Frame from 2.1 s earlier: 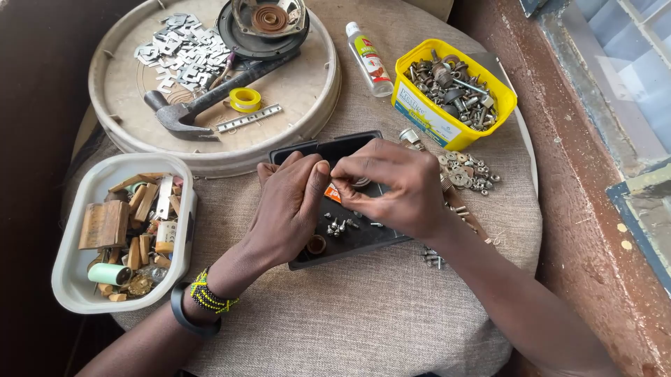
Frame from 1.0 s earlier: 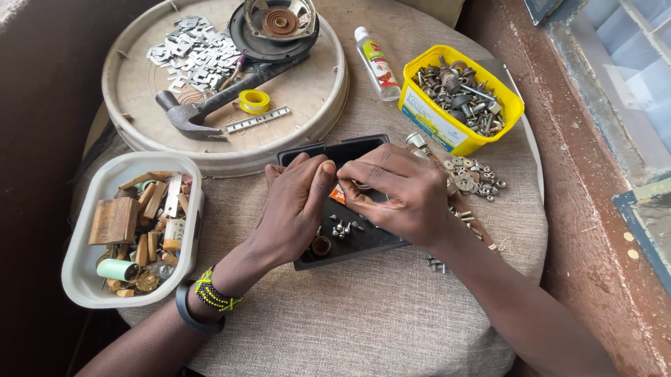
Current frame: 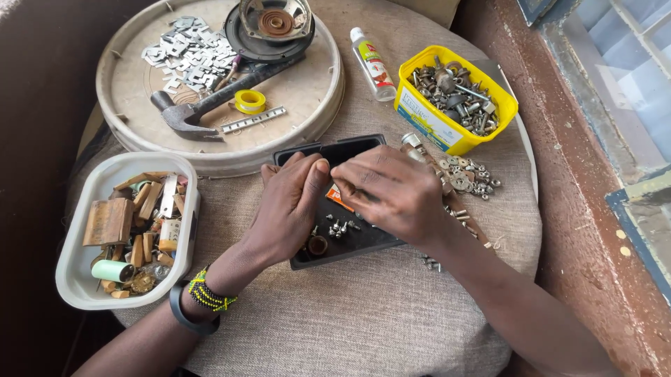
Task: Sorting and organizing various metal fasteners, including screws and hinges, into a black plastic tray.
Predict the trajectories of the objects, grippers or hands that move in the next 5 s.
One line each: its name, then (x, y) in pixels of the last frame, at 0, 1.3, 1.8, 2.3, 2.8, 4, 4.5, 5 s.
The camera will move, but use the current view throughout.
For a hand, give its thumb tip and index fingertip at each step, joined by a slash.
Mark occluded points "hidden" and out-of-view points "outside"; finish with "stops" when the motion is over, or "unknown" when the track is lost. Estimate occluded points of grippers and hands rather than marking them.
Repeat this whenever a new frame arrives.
right hand: (336, 172)/(329, 175) (339, 180)/(338, 173) (341, 186)/(341, 173) (336, 181)/(332, 180) (339, 178)/(334, 177) (337, 180)/(333, 171) stops

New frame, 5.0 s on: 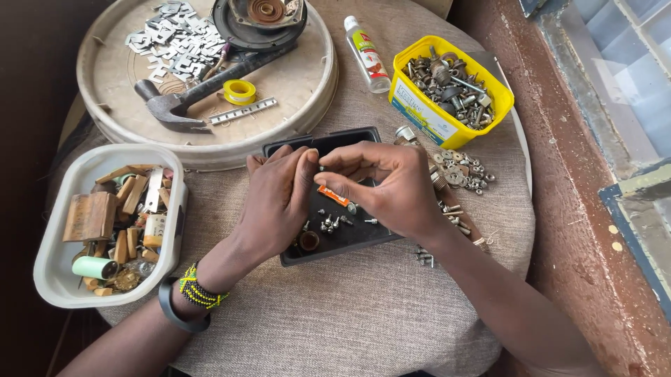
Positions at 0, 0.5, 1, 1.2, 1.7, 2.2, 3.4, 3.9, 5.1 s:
right hand: (322, 176)/(320, 164) (328, 176)/(322, 161) (326, 172)/(322, 161) (327, 170)/(317, 166) (326, 168)/(318, 173) (321, 175)/(311, 176) (326, 169)/(318, 158) (326, 177)/(323, 165) (324, 173)/(322, 164)

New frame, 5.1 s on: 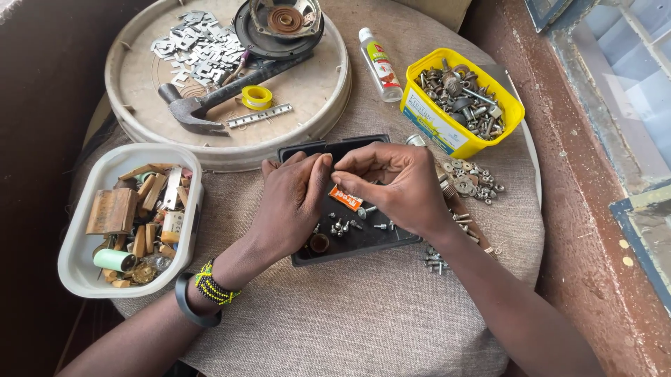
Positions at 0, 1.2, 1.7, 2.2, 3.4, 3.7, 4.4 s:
small silver bolt: hidden hidden (335, 173) (336, 171) (370, 204) (380, 213) hidden
left hand: (325, 154)/(327, 191) (325, 156)/(329, 193) (326, 158)/(328, 194) (327, 155)/(329, 192) (351, 177)/(342, 188) (380, 235)/(372, 228) (297, 149)/(329, 179)
right hand: (337, 179)/(335, 170) (341, 174)/(334, 169) (338, 176)/(332, 164) (336, 181)/(333, 156) (477, 176)/(469, 161) (390, 235)/(377, 230) (454, 219)/(448, 209)

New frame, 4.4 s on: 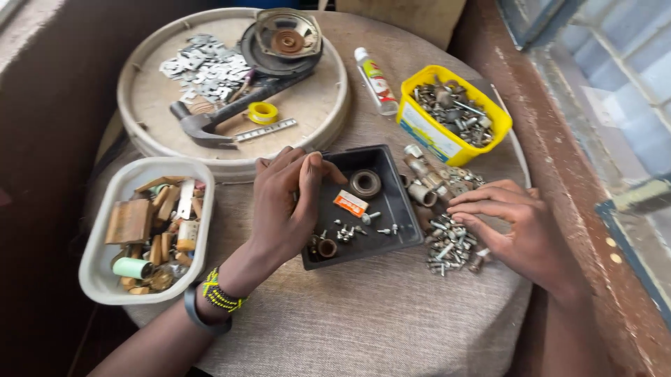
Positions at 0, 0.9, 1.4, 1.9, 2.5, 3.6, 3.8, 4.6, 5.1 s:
left hand: (313, 157)/(341, 184) (301, 156)/(318, 189) (347, 177)/(345, 180) (355, 186)/(347, 198) (340, 177)/(346, 197) (344, 173)/(346, 198) (342, 172)/(343, 199) stops
right hand: (456, 220)/(450, 211) (340, 232)/(329, 224) (354, 185)/(362, 176) (358, 192)/(360, 181) (353, 187)/(352, 178) (355, 188)/(353, 179) (351, 190)/(352, 174) (354, 192)/(355, 179) (353, 187)/(351, 174)

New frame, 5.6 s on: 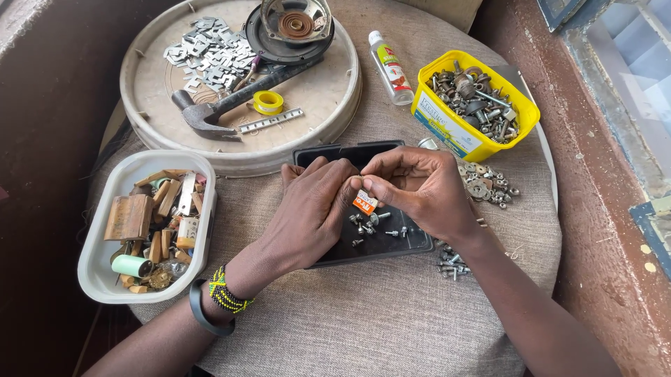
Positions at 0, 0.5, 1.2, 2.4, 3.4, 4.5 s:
left hand: (358, 177)/(360, 194) (351, 173)/(351, 199) (352, 174)/(352, 201) (350, 175)/(349, 203) (350, 176)/(354, 203) (347, 173)/(348, 205)
right hand: (365, 182)/(364, 173) (361, 186)/(360, 171) (358, 188)/(366, 173) (354, 194)/(357, 172) (360, 190)/(362, 178) (362, 191)/(356, 170)

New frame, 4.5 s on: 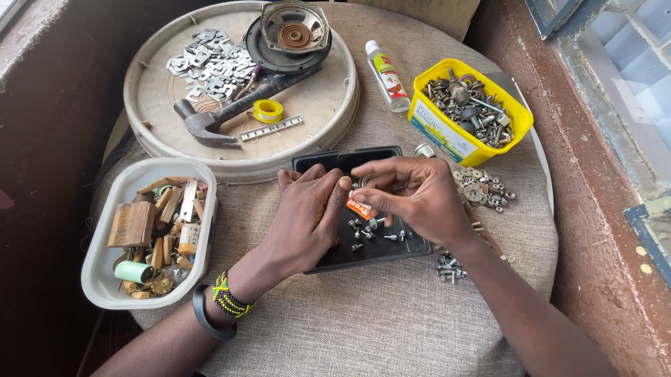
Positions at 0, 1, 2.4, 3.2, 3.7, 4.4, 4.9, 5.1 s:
left hand: (344, 179)/(345, 210) (344, 178)/(347, 208) (344, 180)/(346, 210) (345, 181)/(345, 210) (345, 179)/(345, 211) (342, 178)/(344, 209) (343, 184)/(331, 211) (350, 188)/(353, 200)
right hand: (358, 197)/(353, 176) (357, 199)/(362, 180) (355, 198)/(354, 171) (357, 194)/(353, 183) (355, 197)/(354, 179) (359, 195)/(361, 181) (488, 173)/(486, 160) (489, 192)/(484, 177)

